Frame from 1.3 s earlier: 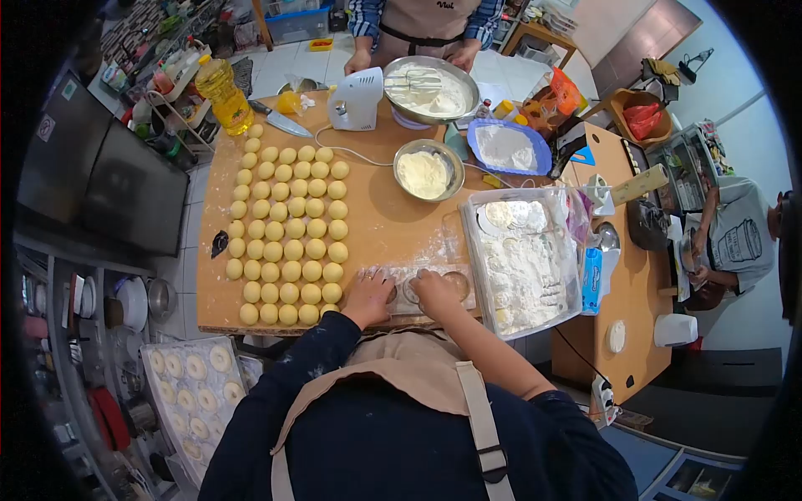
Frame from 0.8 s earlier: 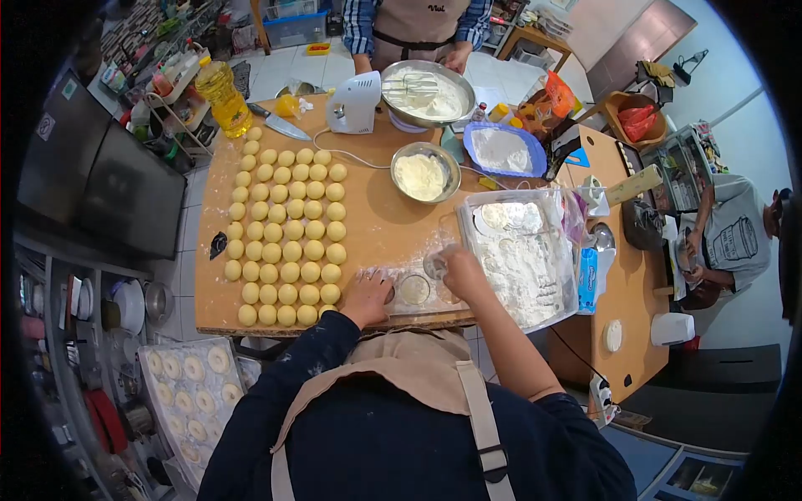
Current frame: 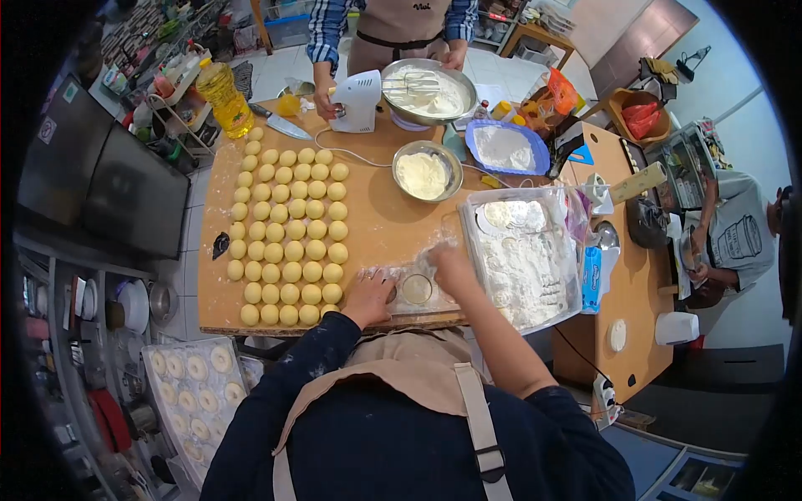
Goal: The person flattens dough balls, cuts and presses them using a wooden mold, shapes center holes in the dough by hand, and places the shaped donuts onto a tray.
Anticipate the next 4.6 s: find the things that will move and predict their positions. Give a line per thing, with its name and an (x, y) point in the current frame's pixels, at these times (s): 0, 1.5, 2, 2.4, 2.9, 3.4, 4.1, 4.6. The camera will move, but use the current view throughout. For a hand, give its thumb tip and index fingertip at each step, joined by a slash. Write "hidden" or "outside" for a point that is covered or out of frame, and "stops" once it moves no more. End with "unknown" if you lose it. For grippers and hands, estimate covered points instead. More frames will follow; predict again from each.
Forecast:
wooden mold with three holes: (416, 291) (416, 291) (380, 260) (362, 266) (394, 286) (408, 293) stops
pale donut dough piece: (416, 289) (416, 289) (416, 289) (415, 292) (473, 268) (442, 264) (433, 254) (432, 264)
left hand: (387, 316)/(394, 277) (391, 316)/(396, 277) (364, 309)/(344, 256) (348, 316)/(325, 267) (372, 325)/(369, 279) (435, 272)/(429, 249) (430, 260)/(418, 236) (408, 255)/(424, 238)
right hand: (440, 266)/(433, 262) (427, 289)/(422, 281) (453, 281)/(449, 273) (428, 288)/(424, 279) (474, 272)/(477, 257) (441, 270)/(440, 252) (429, 262)/(448, 243) (428, 265)/(466, 230)

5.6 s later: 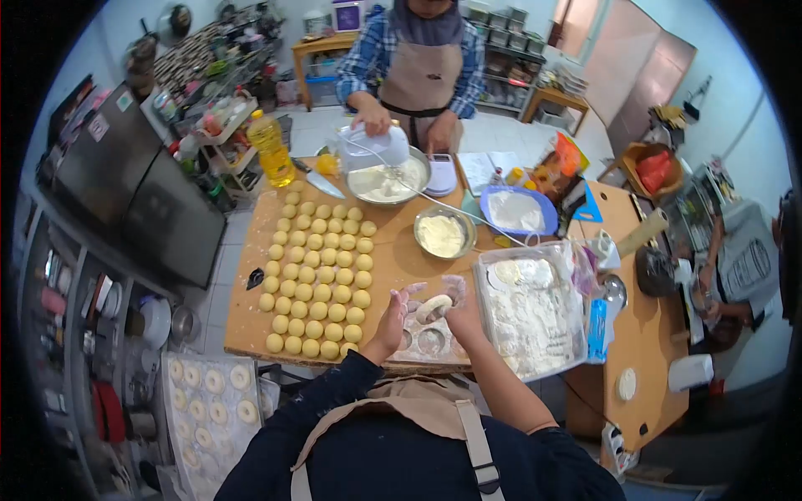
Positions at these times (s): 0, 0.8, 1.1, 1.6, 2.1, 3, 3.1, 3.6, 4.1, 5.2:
pale donut dough piece: (434, 308) (263, 385) (230, 427) (225, 449) (237, 449) (250, 447) (254, 446) (252, 447) (248, 452) hidden
left hand: (391, 287)/(427, 286) (236, 391)/(255, 374) (203, 438)/(218, 418) (198, 458)/(212, 443) (209, 446)/(228, 437) (221, 457)/(236, 443) (230, 455)/(245, 444) (230, 453)/(242, 446) (255, 461)/(242, 452) (261, 415)/(226, 394)
right hand: (434, 307)/(442, 280) (248, 370)/(251, 369) (212, 409)/(214, 399) (208, 430)/(211, 430) (221, 440)/(220, 433) (238, 433)/(240, 429) (239, 437)/(243, 432) (244, 436)/(242, 427) (252, 441)/(243, 439) (304, 373)/(296, 349)

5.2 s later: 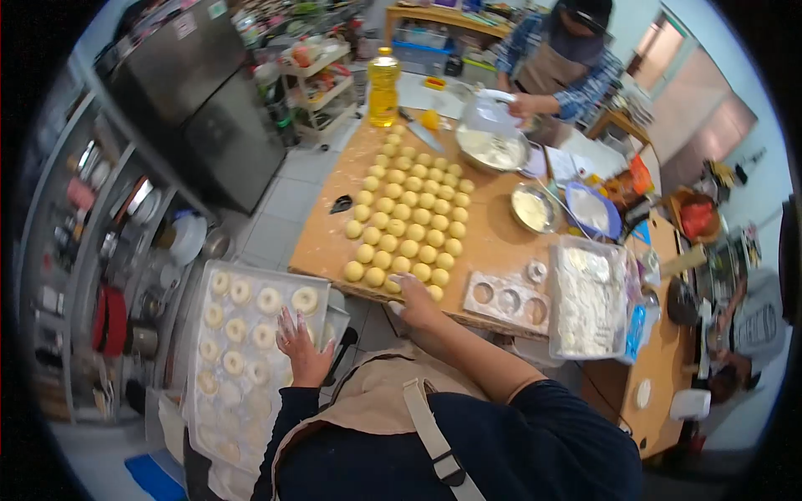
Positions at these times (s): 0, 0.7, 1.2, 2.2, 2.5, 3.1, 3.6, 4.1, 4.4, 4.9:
clear round dough press: (536, 271) (536, 271) (536, 271) (536, 271) (536, 271) (536, 271) (535, 270) (516, 293) (509, 296) (509, 297)
floured dough ball: hidden hidden (576, 286) (594, 312) (588, 287) (506, 298) (506, 298) (506, 298) hidden hidden
left hand: (331, 343)/(300, 311) (494, 318)/(498, 279) (507, 313)/(515, 278) (480, 309)/(493, 281) stops
right hand: (393, 304)/(393, 277) (590, 302)/(590, 292) (581, 289)/(584, 283) (596, 315)/(600, 305) (595, 288)/(594, 281) (513, 300)/(510, 288) (543, 276)/(543, 263) (532, 297)/(529, 283) (521, 300)/(517, 293) (519, 301)/(515, 293)

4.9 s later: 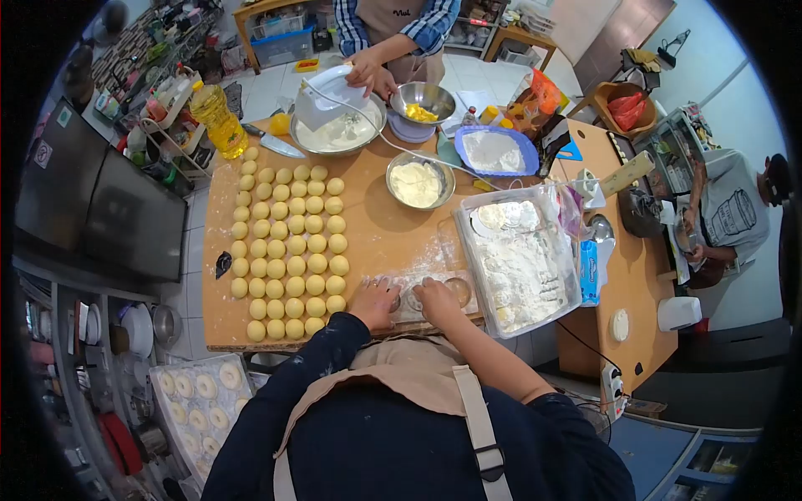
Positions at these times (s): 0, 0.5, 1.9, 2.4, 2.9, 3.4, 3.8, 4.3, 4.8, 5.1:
clear round dough press: (419, 297) (418, 297) (418, 297) (417, 298) (418, 296) (416, 298) (417, 298) (430, 280) (417, 297) (423, 287)
right hand: (428, 300)/(420, 293) (433, 302)/(425, 294) (432, 299)/(424, 293) (428, 301)/(420, 295) (437, 298)/(430, 291) (425, 298)/(420, 295) (424, 299)/(420, 296) (442, 282)/(432, 274) (431, 302)/(423, 295) (435, 291)/(427, 284)

